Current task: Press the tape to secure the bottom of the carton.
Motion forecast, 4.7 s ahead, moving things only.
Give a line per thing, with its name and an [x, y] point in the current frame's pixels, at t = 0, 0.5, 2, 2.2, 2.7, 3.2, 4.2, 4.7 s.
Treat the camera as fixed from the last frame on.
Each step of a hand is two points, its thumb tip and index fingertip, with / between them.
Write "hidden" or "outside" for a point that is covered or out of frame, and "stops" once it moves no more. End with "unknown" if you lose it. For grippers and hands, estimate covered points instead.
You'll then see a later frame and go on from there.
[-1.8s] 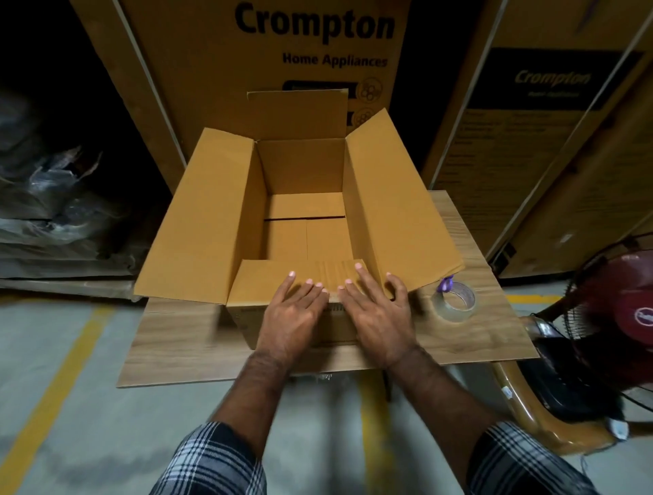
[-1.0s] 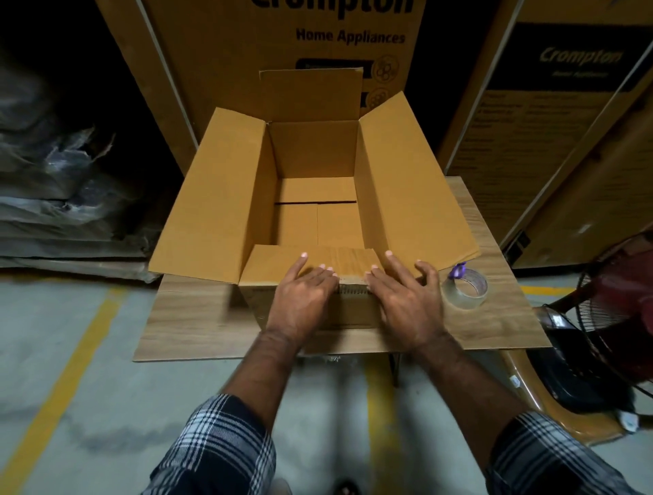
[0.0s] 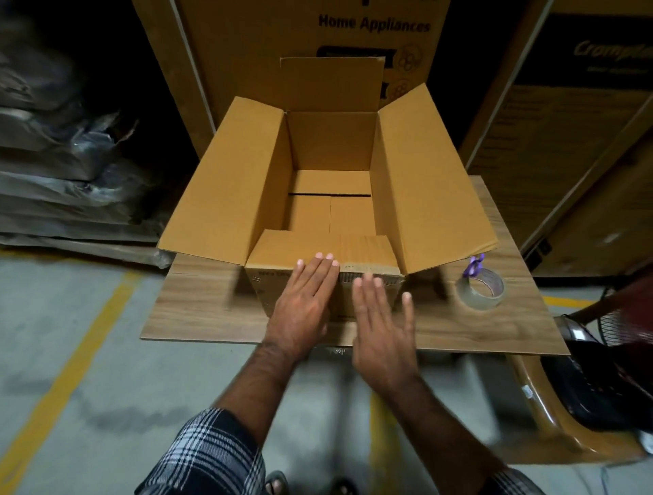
left hand: [313, 315]/[330, 263] [329, 316]/[330, 255] [331, 329]/[330, 264] [341, 303]/[345, 257] [324, 274]/[335, 259] [333, 282]/[345, 263] [331, 283]/[341, 267] [338, 334]/[344, 272]
right hand: [362, 333]/[363, 279] [394, 328]/[392, 275] [399, 329]/[392, 278] [374, 289]/[370, 261] [388, 276]/[381, 260] [362, 275]/[358, 264] [361, 277]/[360, 269] [364, 323]/[362, 274]

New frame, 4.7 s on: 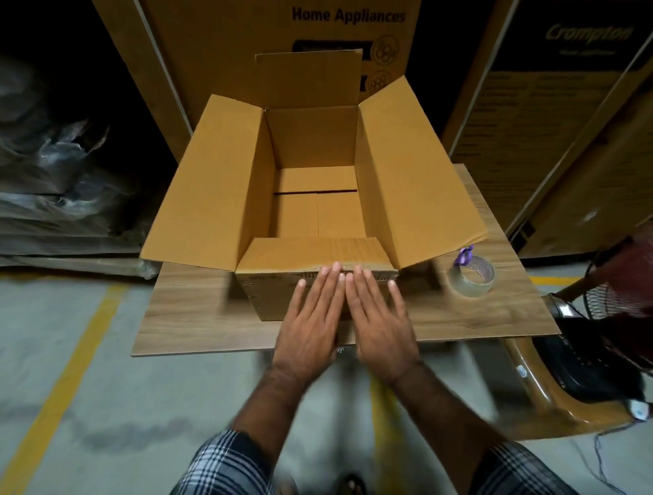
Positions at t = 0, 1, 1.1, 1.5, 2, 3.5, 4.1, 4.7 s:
open brown cardboard carton: [316, 195] [313, 193] [312, 192] [310, 193] [309, 192] [300, 189] [288, 195] [283, 219]
left hand: [335, 334]/[337, 272] [369, 318]/[377, 267] [361, 318]/[367, 266] [338, 314]/[334, 266] [282, 281]/[293, 259] [302, 240]/[287, 233] [281, 197]/[274, 180] [229, 301]/[226, 284]
right hand: [361, 322]/[355, 273] [383, 335]/[389, 278] [386, 334]/[391, 276] [386, 330]/[386, 276] [371, 272]/[363, 258] [331, 241]/[336, 236] [340, 228]/[355, 172] [379, 322]/[386, 299]

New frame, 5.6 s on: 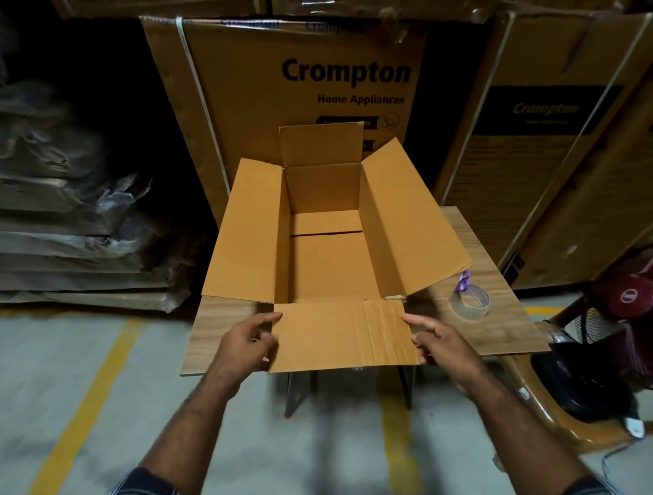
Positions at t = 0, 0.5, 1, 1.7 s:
open brown cardboard carton: [329, 248] [330, 237] stops
left hand: [271, 336]/[281, 313] [273, 282]/[270, 283] [284, 281]/[278, 272] [332, 325]/[333, 293]
right hand: [416, 334]/[402, 314] [407, 272]/[407, 278] [389, 286]/[390, 273] [353, 312]/[360, 281]

